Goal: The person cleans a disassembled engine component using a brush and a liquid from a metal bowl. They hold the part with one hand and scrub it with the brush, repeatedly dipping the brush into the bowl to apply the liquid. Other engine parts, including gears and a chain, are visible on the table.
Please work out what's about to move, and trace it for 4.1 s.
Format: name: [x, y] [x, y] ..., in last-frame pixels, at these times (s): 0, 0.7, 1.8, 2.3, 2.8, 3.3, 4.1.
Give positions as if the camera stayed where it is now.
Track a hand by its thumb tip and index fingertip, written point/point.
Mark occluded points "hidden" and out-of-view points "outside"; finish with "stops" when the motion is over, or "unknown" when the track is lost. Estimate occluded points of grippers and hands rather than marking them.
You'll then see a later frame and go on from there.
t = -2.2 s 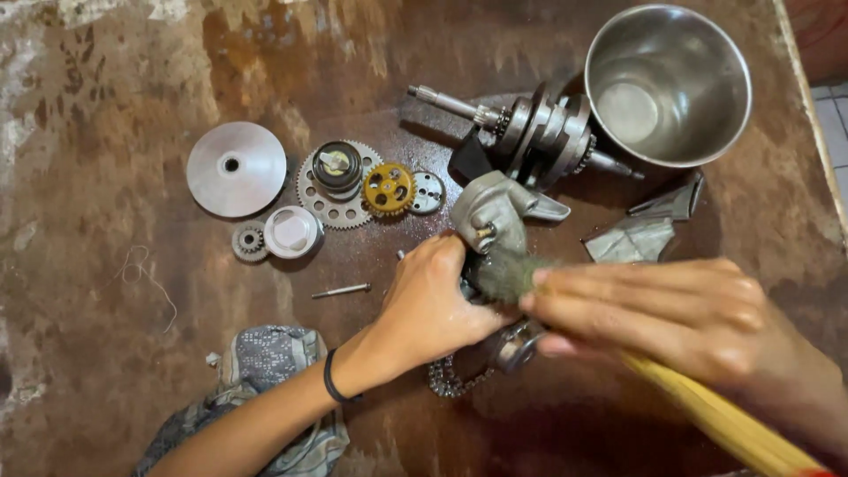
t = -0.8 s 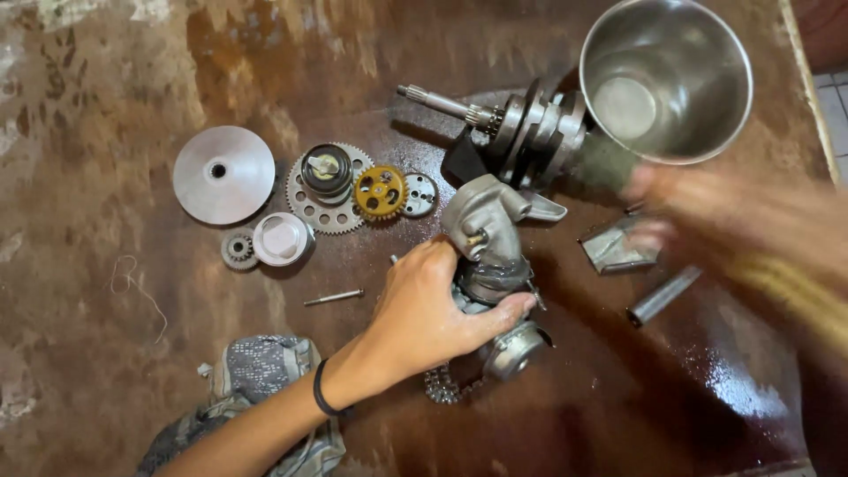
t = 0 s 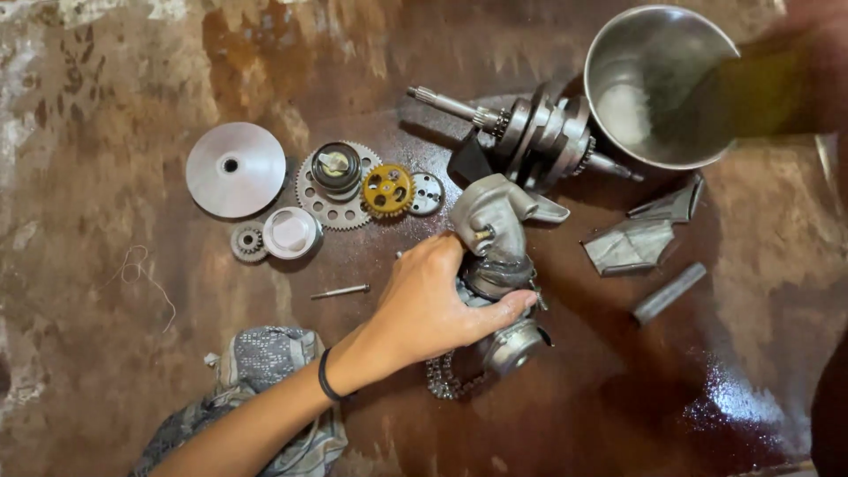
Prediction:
paintbrush with red-tipped wooden handle: [699, 281] [646, 293] [626, 213] [656, 232] [618, 285] [543, 233] [636, 209]
left hand: [527, 304]/[493, 267] [532, 301]/[495, 264] [530, 304]/[500, 264] [528, 300]/[496, 263] [536, 302]/[506, 259] [532, 294]/[512, 265] [533, 302]/[495, 268]

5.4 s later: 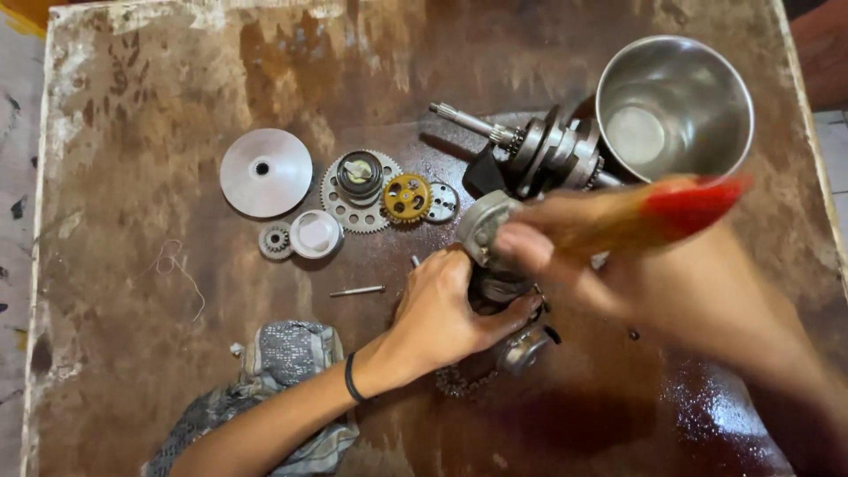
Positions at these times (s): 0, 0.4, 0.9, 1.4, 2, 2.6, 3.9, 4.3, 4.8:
paintbrush with red-tipped wooden handle: [603, 225] [588, 162] [568, 122] [559, 121] [457, 176] [441, 212] [532, 214] [519, 179] [511, 182]
metal carburetor with intake elbow: [504, 282] [507, 275] [506, 277] [501, 284] [506, 279] [519, 277] [527, 290] stops
left hand: [534, 308]/[513, 274] [536, 298]/[504, 273] [530, 305]/[511, 273] [521, 316]/[504, 282] [529, 312]/[510, 274] [543, 306]/[529, 270] [555, 310]/[532, 270] [554, 311]/[533, 272] [554, 317]/[529, 280]
right hand: [526, 235]/[527, 215] [503, 221]/[510, 197] [487, 197]/[502, 173] [502, 207]/[501, 173] [425, 199]/[469, 187] [458, 236]/[500, 217] [514, 231]/[550, 231] [483, 195]/[514, 208] [494, 196]/[509, 199]

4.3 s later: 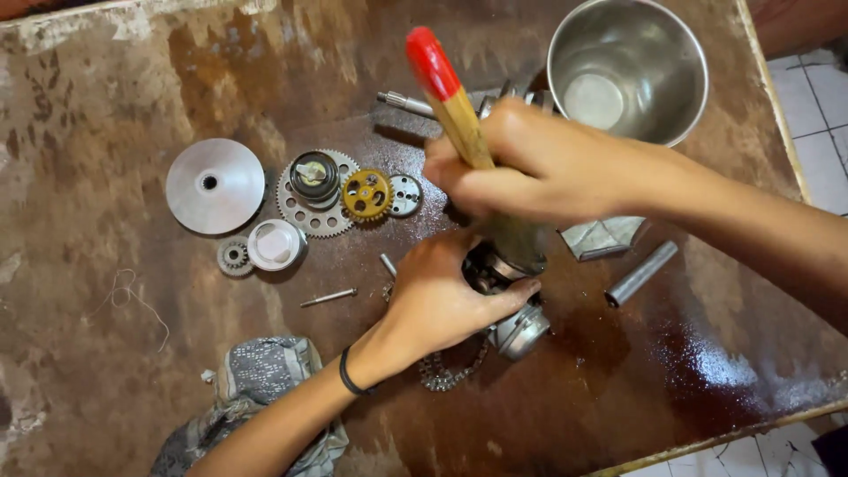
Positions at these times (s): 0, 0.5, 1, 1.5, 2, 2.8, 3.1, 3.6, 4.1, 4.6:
paintbrush with red-tipped wooden handle: [477, 156] [471, 161] [474, 230] [611, 342] [613, 318] [623, 275] [596, 328] [592, 347] [586, 348] [600, 334]
left hand: [530, 289]/[507, 251] [532, 294]/[504, 259] [529, 298]/[504, 250] [517, 293]/[497, 245] [519, 289]/[495, 237] [523, 283]/[489, 240] [521, 285]/[493, 236] [517, 290]/[488, 248] stops
right hand: [441, 178]/[476, 189] [453, 178]/[471, 179] [454, 235]/[478, 224] [565, 324]/[573, 304] [570, 290]/[567, 259] [554, 310]/[552, 275] [574, 266]/[572, 237] [561, 285]/[564, 261] [562, 289]/[554, 259] [557, 300]/[556, 270]

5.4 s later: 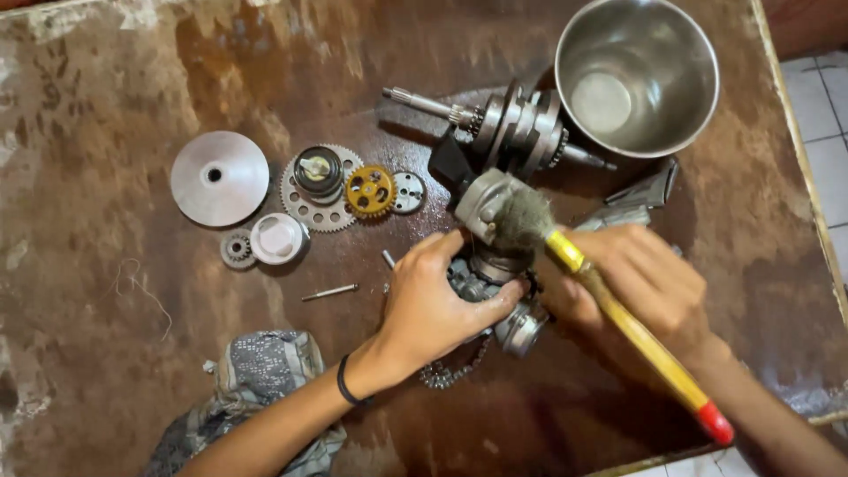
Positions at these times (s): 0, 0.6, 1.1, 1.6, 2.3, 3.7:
paintbrush with red-tipped wooden handle: [607, 302] [774, 190] [661, 63] [725, 113] [688, 67] [646, 282]
right hand: [562, 296]/[554, 260] [740, 167]/[721, 181] [650, 47]/[649, 40] [658, 80]/[657, 66] [682, 42]/[676, 46] [604, 245]/[575, 216]

